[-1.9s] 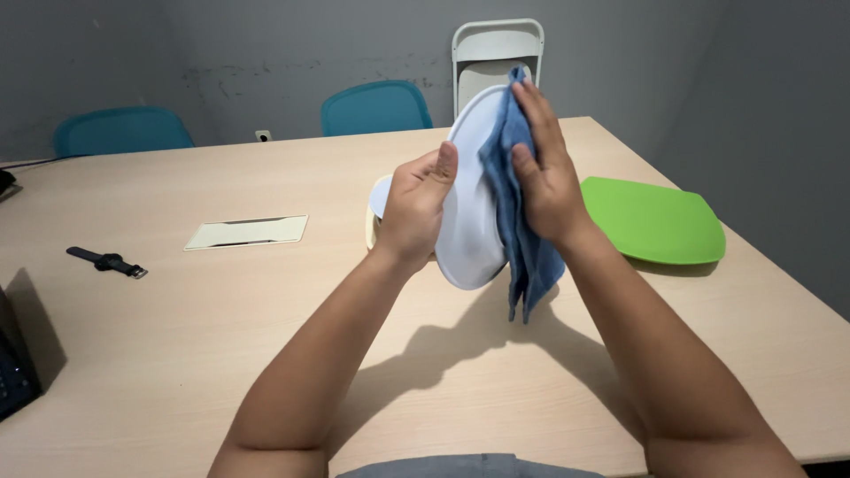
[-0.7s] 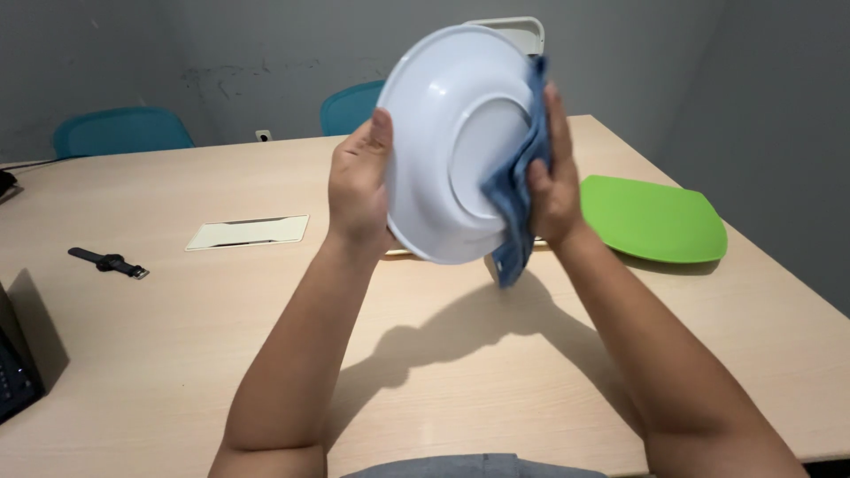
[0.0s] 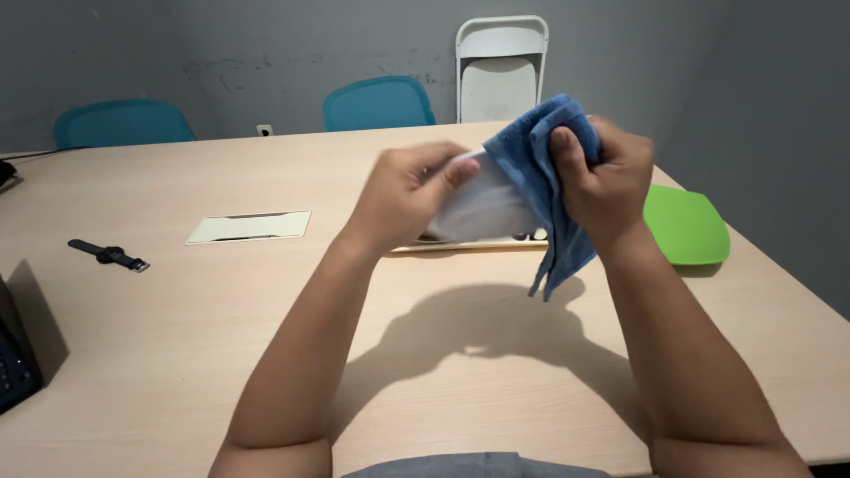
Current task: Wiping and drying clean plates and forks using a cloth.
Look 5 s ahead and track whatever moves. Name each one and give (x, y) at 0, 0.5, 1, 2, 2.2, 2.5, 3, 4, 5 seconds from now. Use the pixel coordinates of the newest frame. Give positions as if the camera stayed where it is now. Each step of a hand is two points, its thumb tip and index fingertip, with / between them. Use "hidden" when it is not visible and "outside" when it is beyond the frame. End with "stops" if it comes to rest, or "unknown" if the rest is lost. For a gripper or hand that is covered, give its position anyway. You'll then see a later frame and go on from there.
white round plate: (489, 197) (494, 155) (469, 139) (508, 156) (512, 152) (511, 145) (517, 187) (434, 95) (413, 166)
blue cloth: (546, 179) (562, 186) (521, 200) (574, 192) (573, 183) (566, 187) (537, 199) (503, 193) (532, 297)
left hand: (478, 164)/(486, 169) (440, 134)/(435, 141) (405, 167)/(400, 118) (313, 292)/(360, 318) (455, 171)/(395, 130) (460, 164)/(458, 156) (491, 171)/(495, 175) (349, 79)/(400, 104) (373, 173)/(358, 163)
right hand: (553, 129)/(576, 171) (544, 168)/(576, 171) (501, 176)/(515, 137) (554, 122)/(580, 107) (564, 118)/(590, 110) (560, 116)/(592, 107) (509, 143)/(552, 93) (507, 161)/(485, 152) (539, 193)/(533, 182)

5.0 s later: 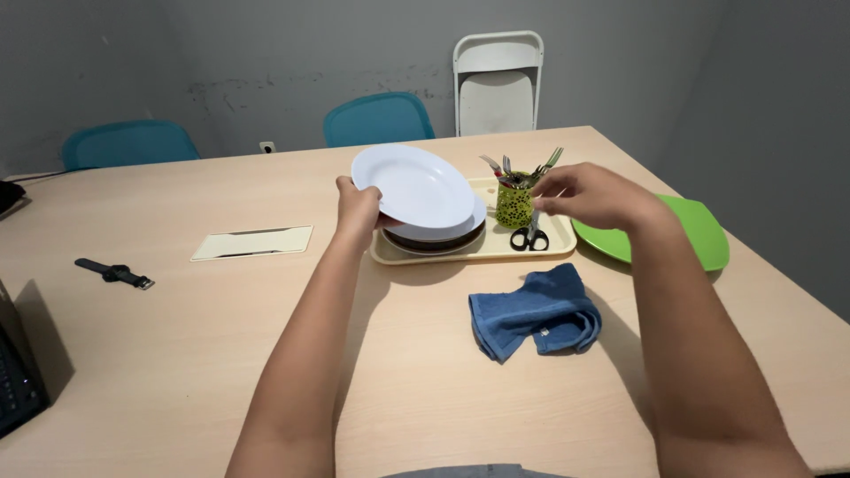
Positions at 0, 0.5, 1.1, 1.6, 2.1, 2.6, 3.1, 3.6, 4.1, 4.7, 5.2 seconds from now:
white round plate: (413, 186) (419, 202) (417, 205) (423, 207) stops
blue cloth: (537, 312) (537, 312) (537, 312) (537, 312) (537, 312) (537, 312) (537, 312) (537, 312) (537, 312) (529, 303) (521, 178)
metal fork: hidden hidden hidden hidden hidden (524, 174) (501, 155) (461, 199) (440, 193) (451, 260) (455, 116)
left hand: (375, 193)/(359, 182) (379, 206)/(364, 197) (380, 211)/(358, 200) (395, 220)/(366, 212) (400, 223)/(371, 217) (390, 218)/(363, 209) (471, 210)/(459, 169) (472, 195)/(474, 201) (449, 187)/(449, 196) (445, 260)/(457, 281) (458, 142)/(468, 142)
right hand: (538, 210)/(532, 199) (555, 190)/(549, 183) (552, 189)/(549, 184) (532, 212)/(523, 187) (522, 216)/(523, 183) (529, 200)/(529, 167) (509, 167)/(504, 133) (491, 232)/(492, 214) (606, 452)/(579, 452) (500, 315)/(496, 304) (547, 118)/(546, 112)

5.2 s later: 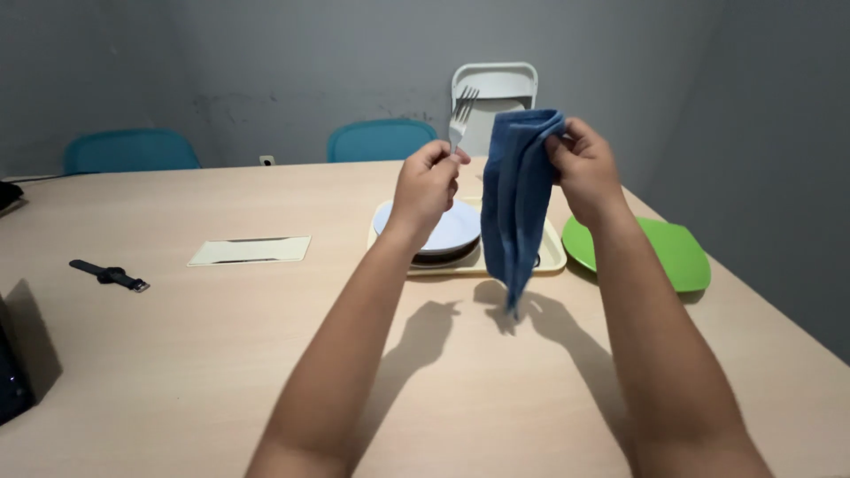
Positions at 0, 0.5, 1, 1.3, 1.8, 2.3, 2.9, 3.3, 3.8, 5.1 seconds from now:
blue cloth: (517, 199) (499, 256) (462, 248) (489, 244) (513, 229) (497, 244) (498, 250) (496, 253) (502, 261) (492, 263)
metal fork: (456, 138) (453, 168) (452, 173) (456, 176) (491, 181) (493, 173) (484, 173) (478, 174) (470, 174) (455, 161)
left hand: (458, 163)/(467, 163) (484, 188)/(473, 165) (474, 199)/(472, 177) (477, 197)/(473, 180) (487, 193)/(492, 186) (498, 195)/(497, 197) (478, 178)/(478, 176) (469, 173)/(464, 176) (462, 171)/(461, 176) (467, 166)/(460, 166)
right hand: (542, 144)/(542, 137) (515, 176)/(512, 158) (483, 212)/(478, 186) (499, 189)/(502, 190) (532, 159)/(530, 159) (507, 164)/(499, 159) (487, 177)/(486, 178) (479, 182)/(473, 183) (485, 172)/(479, 182) (477, 189)/(476, 190)

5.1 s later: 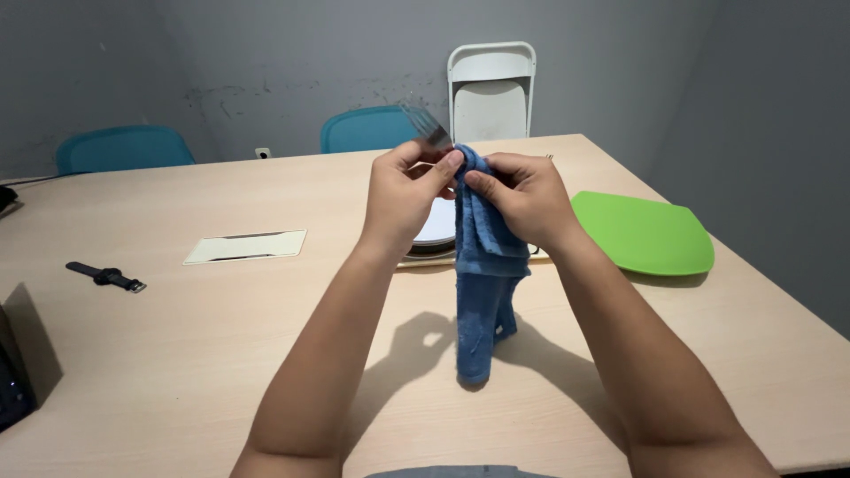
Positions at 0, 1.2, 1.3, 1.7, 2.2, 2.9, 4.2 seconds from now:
blue cloth: (487, 255) (505, 250) (511, 247) (503, 255) (503, 245) (480, 253) (485, 238)
metal fork: (446, 150) (477, 165) (479, 168) (476, 162) (448, 166) (432, 180) hidden
left hand: (458, 155)/(452, 155) (465, 181)/(472, 181) (467, 184)/(473, 184) (463, 183)/(469, 185) (472, 174)/(460, 162) (467, 180)/(457, 156) (457, 169)/(457, 175)
right hand: (471, 179)/(469, 179) (483, 164)/(488, 151) (494, 157)/(500, 142) (477, 169)/(484, 156) (519, 141)/(523, 120) (497, 179)/(489, 162) (502, 150)/(499, 138)

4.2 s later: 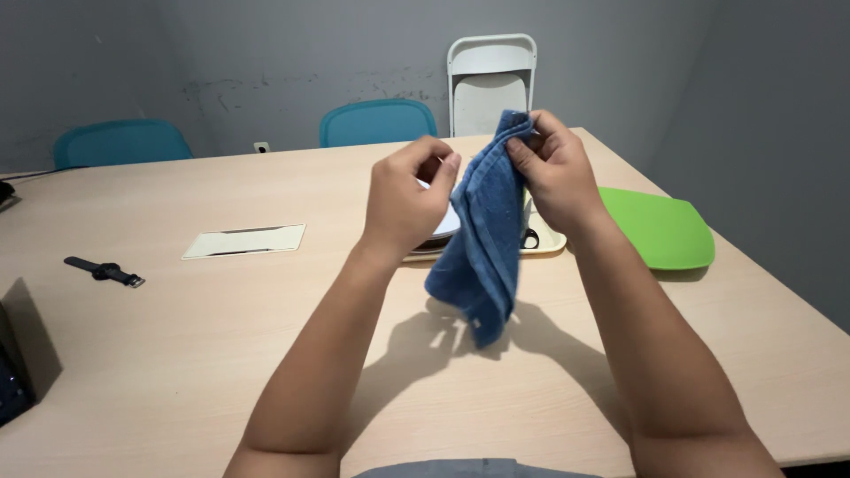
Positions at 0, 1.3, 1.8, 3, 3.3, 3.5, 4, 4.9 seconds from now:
blue cloth: (486, 231) (503, 245) (500, 247) (515, 224) (518, 224) (516, 217) (511, 228) (511, 230)
metal fork: hidden (464, 167) (449, 147) (481, 168) stops
left hand: (458, 161)/(458, 167) (441, 145)/(437, 146) (402, 121)/(400, 117) (469, 178)/(472, 189) stops
right hand: (503, 141)/(501, 129) (472, 176)/(471, 182) (473, 167)/(471, 171) (500, 142)/(507, 138) (513, 138)/(511, 137) (503, 146)/(496, 146) (491, 153)/(485, 153) (489, 155)/(487, 148)

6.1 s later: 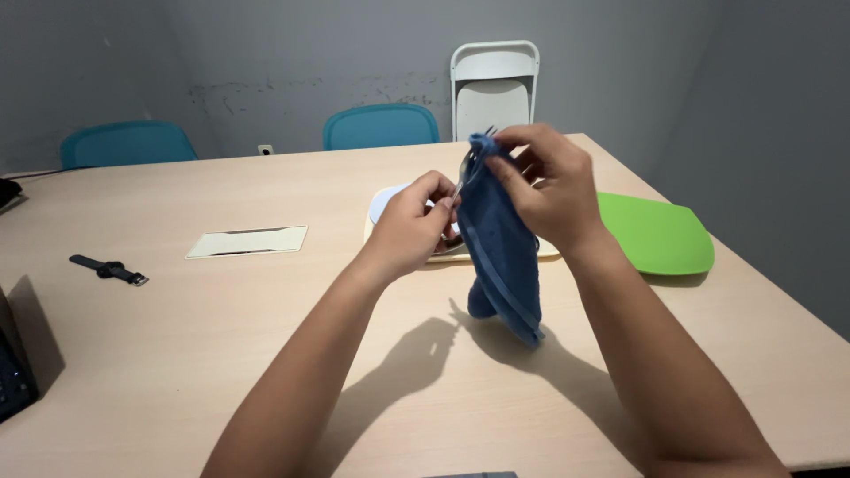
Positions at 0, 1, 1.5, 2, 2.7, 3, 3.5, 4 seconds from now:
blue cloth: (501, 239) (509, 336) (517, 347) stops
metal fork: (461, 183) (426, 264) (438, 281) stops
left hand: (447, 205)/(459, 208) (409, 269)/(410, 270) (428, 284)/(425, 283) (435, 280)/(434, 279) (440, 286)/(437, 283) stops
right hand: (491, 159)/(494, 137) (500, 281)/(494, 272) (504, 304)/(497, 298) (500, 275)/(508, 268) (500, 273)/(508, 263) (499, 275)/(506, 264) stops

